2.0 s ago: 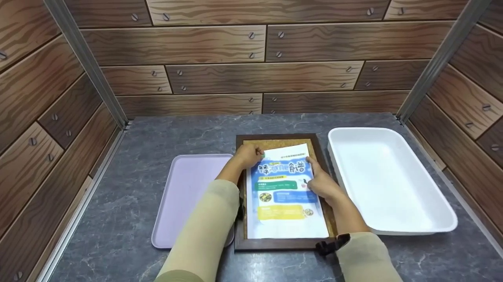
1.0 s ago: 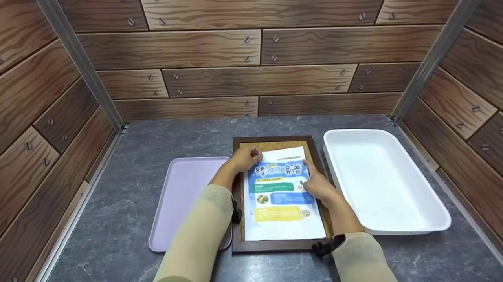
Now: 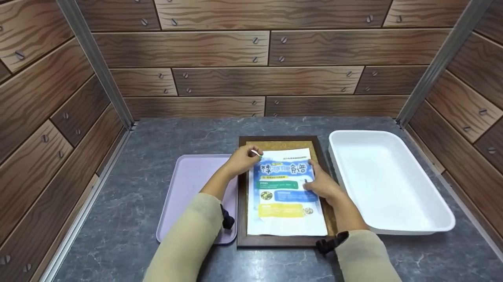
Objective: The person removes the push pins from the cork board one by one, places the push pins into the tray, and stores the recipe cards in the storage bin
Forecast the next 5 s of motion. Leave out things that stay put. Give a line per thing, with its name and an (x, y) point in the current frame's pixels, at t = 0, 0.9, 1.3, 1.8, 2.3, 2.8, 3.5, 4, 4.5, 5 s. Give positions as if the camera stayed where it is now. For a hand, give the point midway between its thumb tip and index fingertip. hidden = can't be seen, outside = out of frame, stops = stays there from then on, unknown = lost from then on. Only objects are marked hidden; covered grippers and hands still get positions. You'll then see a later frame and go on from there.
colorful printed recipe sheet: (285, 191) (287, 188) (291, 185) (303, 182) (325, 179) (344, 181) (362, 179) (375, 180) (382, 179) (380, 183)
green push pin: hidden (246, 164) (242, 168) (223, 172) (221, 177) stops
left hand: (268, 160) (256, 168) (251, 171) (233, 176) stops
right hand: (313, 176) (315, 169) (316, 166) (327, 162) (344, 160) (362, 165) (384, 167) (399, 167) (408, 166) (407, 167)

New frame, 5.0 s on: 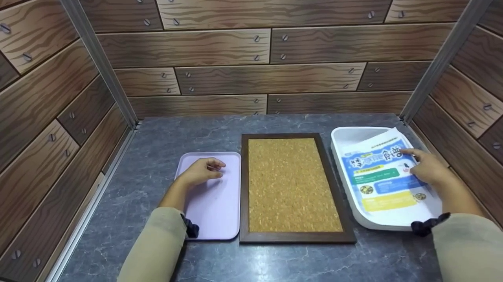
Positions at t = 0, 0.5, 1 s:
right hand: (411, 164) (410, 164) (399, 161)

